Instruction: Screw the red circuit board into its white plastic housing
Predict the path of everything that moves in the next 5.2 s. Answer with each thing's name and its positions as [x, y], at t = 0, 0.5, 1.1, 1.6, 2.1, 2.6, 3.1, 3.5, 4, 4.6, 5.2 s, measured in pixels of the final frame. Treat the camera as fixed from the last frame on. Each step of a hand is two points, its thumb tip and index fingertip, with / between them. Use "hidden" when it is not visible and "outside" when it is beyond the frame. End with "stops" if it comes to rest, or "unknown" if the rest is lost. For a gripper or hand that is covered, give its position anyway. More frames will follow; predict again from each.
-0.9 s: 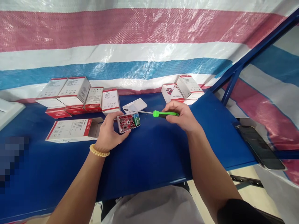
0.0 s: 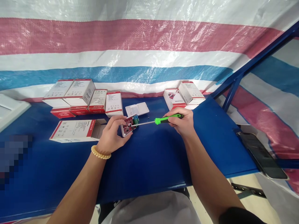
green and black screwdriver: [159, 121] [156, 124] [155, 121] [151, 114] [138, 111] [134, 115] [132, 113] [128, 112] [132, 111] [127, 116] [127, 117]
white plastic housing: [129, 126] [128, 125] [129, 125] [130, 125] [133, 128] stops
blue-green battery pack: [135, 119] [134, 119] [136, 120] [137, 121] [141, 125] [141, 126] [141, 128] [141, 127] [141, 125] [141, 127] [141, 128]
left hand: [130, 131]/[126, 125] [130, 130]/[123, 123] [130, 130]/[123, 122] [131, 130]/[124, 118] [132, 134]/[128, 120] [133, 134]/[129, 123] [134, 134]/[131, 126] stops
right hand: [167, 118]/[167, 116] [166, 126]/[166, 124] [167, 112]/[173, 115] [157, 114]/[160, 101] [128, 103]/[136, 101] [128, 110]/[119, 104] [117, 101]/[122, 95] [118, 100]/[117, 92] [123, 95]/[129, 92] [114, 106]/[117, 97] [116, 105]/[121, 98]

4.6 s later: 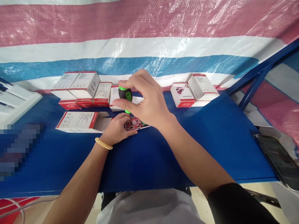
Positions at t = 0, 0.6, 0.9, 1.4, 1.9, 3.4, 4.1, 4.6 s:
green and black screwdriver: [127, 110] [127, 110] [128, 107] [129, 107] [128, 107] [132, 106] stops
right hand: [114, 98]/[118, 89] [116, 97]/[121, 89] [124, 90]/[124, 87] [120, 93]/[128, 88] [118, 99]/[124, 86] [125, 88]/[128, 84] [125, 89]/[123, 85] [123, 91]/[128, 85]

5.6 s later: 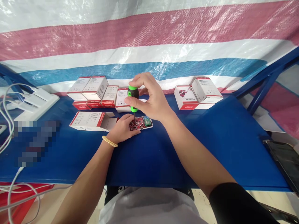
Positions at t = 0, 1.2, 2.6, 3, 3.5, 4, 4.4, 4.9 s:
green and black screwdriver: [134, 108] [130, 108] [170, 121] stops
red circuit board: [137, 124] [138, 124] [139, 123] [135, 118] [135, 116] [136, 115] [133, 117] [131, 116]
white plastic housing: [141, 124] [141, 125] [143, 122] [137, 117] [146, 113] [138, 111] [136, 116] [135, 114]
blue-green battery pack: [148, 121] [148, 124] [149, 118] [141, 111] [143, 114] [145, 117] [146, 123] [147, 131]
left hand: [140, 129]/[138, 121] [140, 129]/[138, 121] [141, 128]/[142, 118] [138, 121]/[137, 116] [143, 124]/[149, 124] [134, 115]/[129, 113] [130, 118]/[130, 113] [150, 128]/[150, 114]
right hand: [126, 97]/[129, 89] [126, 103]/[120, 86] [161, 110]/[162, 105] [145, 112]/[143, 122] [148, 114]/[143, 114] [143, 125]/[141, 123] [151, 124]/[146, 119] [154, 112]/[154, 109]

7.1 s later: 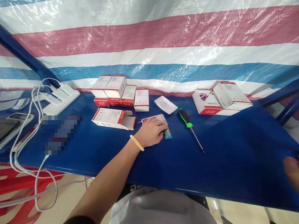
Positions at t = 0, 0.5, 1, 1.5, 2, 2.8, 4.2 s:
red circuit board: [150, 120] [150, 120] [159, 125] stops
white plastic housing: [156, 119] [156, 120] [161, 122] [162, 121] [162, 121] stops
left hand: [163, 131]/[168, 129] [163, 131]/[168, 129] [159, 127]/[164, 120] [161, 128]/[163, 119] [162, 129]/[162, 120] [163, 132]/[164, 122] [162, 131]/[162, 119]

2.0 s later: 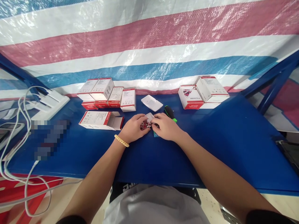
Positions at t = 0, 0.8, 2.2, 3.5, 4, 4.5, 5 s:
red circuit board: [146, 124] [146, 125] [145, 125] [148, 126] [149, 126] [149, 127] [152, 127]
white plastic housing: [149, 119] [149, 121] [148, 122] [151, 124] [153, 125] [152, 126] [156, 126]
white plastic cover: [152, 103] [152, 103] [152, 103] [155, 104] [145, 108] [140, 113] [131, 116]
left hand: [148, 127]/[148, 119] [149, 130]/[150, 120] [148, 129]/[148, 117] [152, 106]/[153, 105] [146, 115]/[145, 116] [146, 120]/[145, 115] [152, 134]/[149, 119]
right hand: [153, 124]/[152, 126] [157, 125]/[157, 126] [156, 125]/[157, 127] [155, 130]/[162, 127] [156, 131]/[165, 128] [160, 130]/[168, 133] [162, 134]/[170, 129]

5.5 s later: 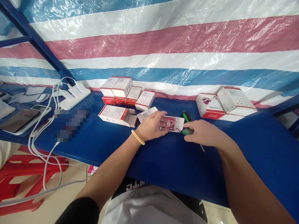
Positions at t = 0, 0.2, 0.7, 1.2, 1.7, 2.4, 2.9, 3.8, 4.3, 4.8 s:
red circuit board: [167, 124] [170, 124] [167, 123] [170, 122] [170, 122] [171, 122] [174, 120] [178, 119] [175, 120] [178, 122]
white plastic housing: [171, 124] [172, 123] [169, 121] [171, 122] [171, 120] [170, 121] [165, 121] [171, 133] stops
blue-green battery pack: [187, 131] [190, 126] [185, 135] [187, 134] [188, 133] [189, 133] [190, 129] [195, 129] stops
left hand: [167, 131]/[167, 113] [169, 131]/[167, 117] [168, 128]/[166, 118] [168, 128]/[169, 116] [168, 125]/[167, 114] [168, 127]/[167, 115] [166, 126]/[165, 113] [167, 142]/[163, 126] [166, 116]/[165, 118] [162, 120]/[161, 123]
right hand: [186, 136]/[186, 134] [188, 130]/[189, 126] [173, 125]/[174, 129] [175, 121]/[174, 123] [174, 119]/[175, 123] [175, 119]/[177, 124] [177, 116]/[182, 122] [180, 115]/[184, 120] [178, 116]/[182, 122] [181, 117]/[184, 121]

